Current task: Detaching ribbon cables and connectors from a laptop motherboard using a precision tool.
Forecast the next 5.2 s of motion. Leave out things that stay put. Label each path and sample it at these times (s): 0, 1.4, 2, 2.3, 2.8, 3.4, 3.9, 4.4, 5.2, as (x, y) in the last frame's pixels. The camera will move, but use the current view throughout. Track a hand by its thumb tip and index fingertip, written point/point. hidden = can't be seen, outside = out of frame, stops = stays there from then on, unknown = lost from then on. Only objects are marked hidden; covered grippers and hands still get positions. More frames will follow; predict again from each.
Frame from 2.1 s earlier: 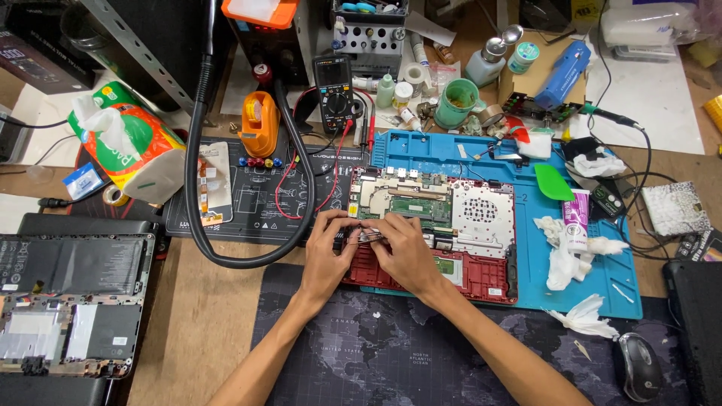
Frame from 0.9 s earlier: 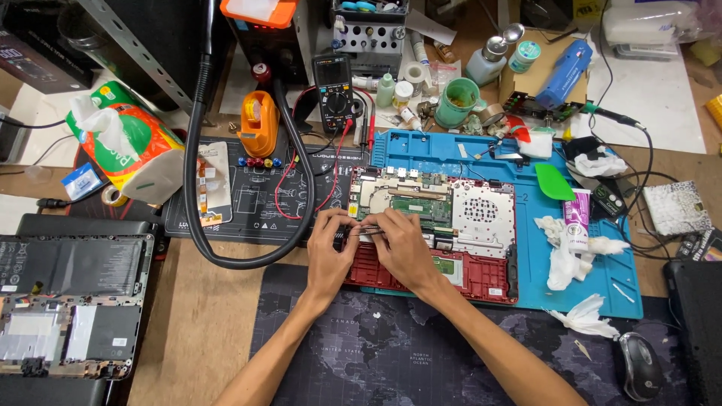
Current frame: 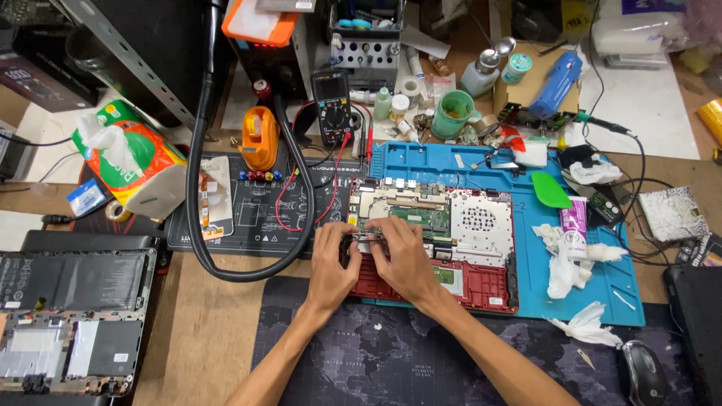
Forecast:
metal tweezers: (370, 233) (379, 229) (379, 225) (378, 225) (381, 227) (380, 226) (380, 225) (403, 224) (400, 237)
left hand: (353, 244)/(358, 235) (352, 255)/(365, 230) (352, 254)/(364, 237) (352, 255)/(353, 232) (357, 261)/(353, 230) (357, 256)/(352, 225) (356, 257)/(353, 228) (357, 267)/(348, 230) (347, 261)/(348, 231)
right hand: (374, 241)/(365, 231) (382, 236)/(376, 226) (380, 230)/(377, 224) (380, 232)/(376, 225) (381, 232)/(377, 224) (381, 232)/(377, 224) (382, 233)/(378, 224) (398, 230)/(391, 215) (384, 248)/(376, 235)

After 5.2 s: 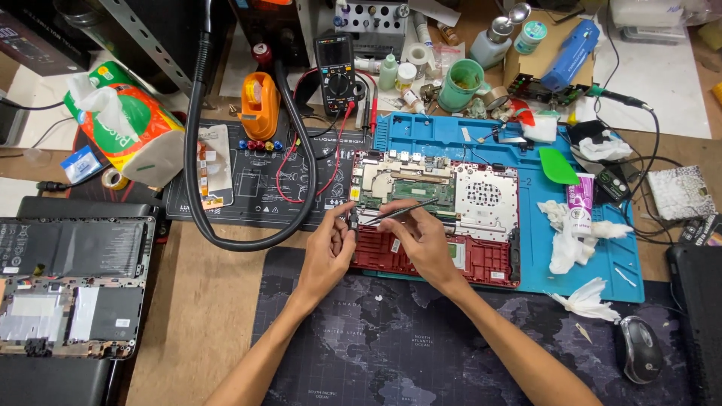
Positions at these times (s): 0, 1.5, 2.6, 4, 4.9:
metal tweezers: (404, 210) (438, 214) (461, 219) (498, 239) (514, 240)
black laptop speaker with wire: (349, 226) (353, 226) (365, 228) (371, 234) (371, 234)
left hand: (350, 233)/(351, 203) (355, 236)/(355, 209) (365, 238)/(360, 211) (402, 229)/(424, 222) (433, 236)/(442, 228)
right hand: (388, 221)/(379, 207) (413, 224)/(412, 215) (434, 221)/(430, 218) (472, 239)/(476, 232) (486, 235)/(490, 232)

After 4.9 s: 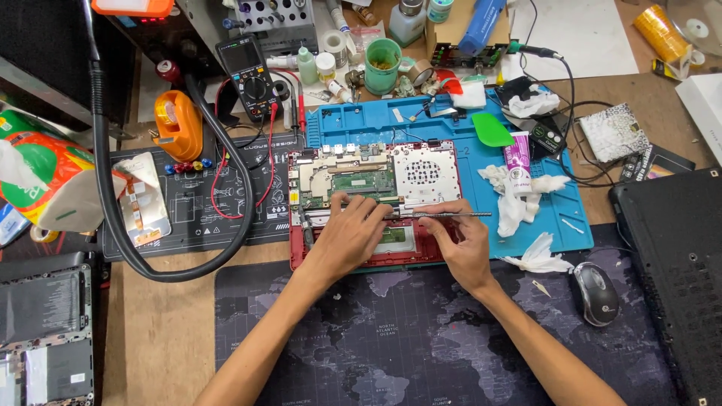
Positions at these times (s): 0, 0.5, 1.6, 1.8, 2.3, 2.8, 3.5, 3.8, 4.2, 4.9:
metal tweezers: (451, 214) (476, 213) (529, 194) (498, 201) (477, 206) (486, 201) (491, 199) (482, 197) (439, 193) (420, 198)
black laptop speaker with wire: (308, 235) (308, 235) (308, 235) (308, 235) (308, 235) (308, 235) (308, 235) (322, 239) (343, 245) (376, 255)
black laptop speaker with wire: (461, 226) (461, 226) (461, 226) (461, 226) (461, 224) (464, 228) (465, 224) (452, 227) (408, 230) (387, 223)
left hand: (380, 224)/(387, 215) (404, 216)/(405, 209) (437, 226)/(432, 217) (460, 244)/(446, 211) (463, 252)/(444, 215) (464, 251)/(444, 216) (444, 239)/(433, 208) (304, 232)/(311, 191) (308, 230)/(306, 203) (384, 232)/(392, 211)
right hand: (425, 215)/(427, 211) (452, 216)/(456, 207) (521, 193)/(504, 212) (492, 207)/(477, 209) (472, 215)/(462, 203) (468, 205)/(468, 196) (467, 206)/(465, 191) (462, 206)/(457, 194) (414, 206)/(413, 191) (404, 210)/(396, 204)

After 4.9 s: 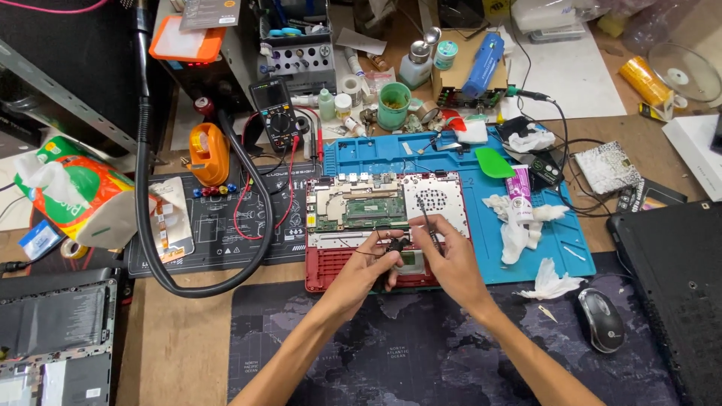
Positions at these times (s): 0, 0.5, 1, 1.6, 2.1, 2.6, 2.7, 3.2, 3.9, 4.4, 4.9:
metal tweezers: (429, 223) (474, 218) stops
black laptop speaker with wire: (389, 274) (439, 273) (480, 282) (474, 284) (470, 279) (458, 241) (450, 235) (416, 221) (355, 212) (355, 215) (376, 219)
black laptop speaker with wire: (398, 245) (448, 244) (492, 265) (489, 261) (484, 254) (447, 249) (441, 246) (410, 239) (360, 216) (355, 212) (375, 217)
left hand: (396, 253)/(403, 234) (453, 250)/(463, 233) (495, 269)/(506, 256) (491, 267)/(504, 253) (486, 259)/(498, 245) (453, 238)/(460, 217) (446, 230)/(450, 211) (419, 228)/(414, 199) (378, 222)/(358, 188) (355, 218)/(343, 187) (372, 216)/(359, 191)
right hand: (415, 233)/(407, 227) (489, 250)/(492, 211) (578, 320)/(588, 297) (577, 318)/(587, 296) (569, 309)/(592, 287) (485, 270)/(486, 251) (457, 265)/(459, 248) (420, 248)/(422, 230) (373, 239)/(371, 226) (364, 235)/(363, 216) (383, 240)/(382, 217)

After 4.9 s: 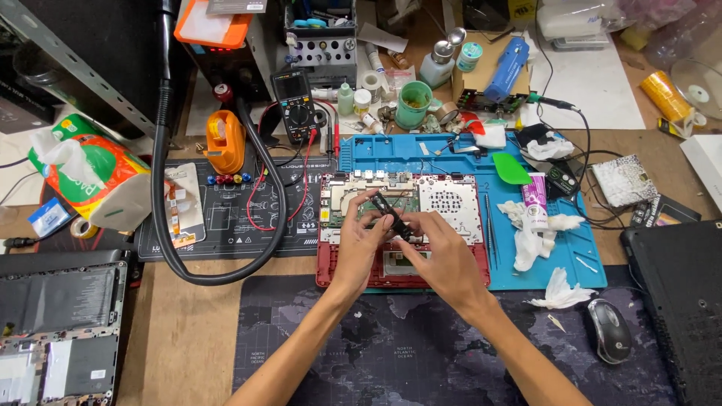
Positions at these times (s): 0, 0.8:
black laptop speaker with wire: (394, 219) (567, 157)
black laptop speaker with wire: (391, 217) (567, 157)
left hand: (389, 216)/(377, 190) (449, 235)/(436, 195)
right hand: (399, 241)/(400, 217) (559, 180)/(573, 163)

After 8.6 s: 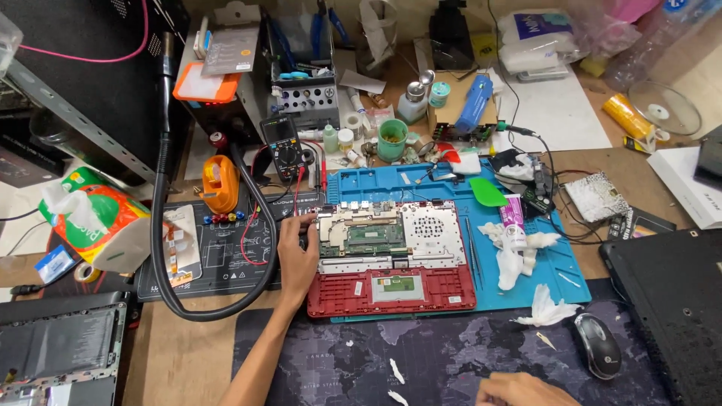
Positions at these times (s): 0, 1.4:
left hand: (312, 227)/(317, 217) (298, 217)/(308, 200)
right hand: outside (452, 222)/(445, 209)

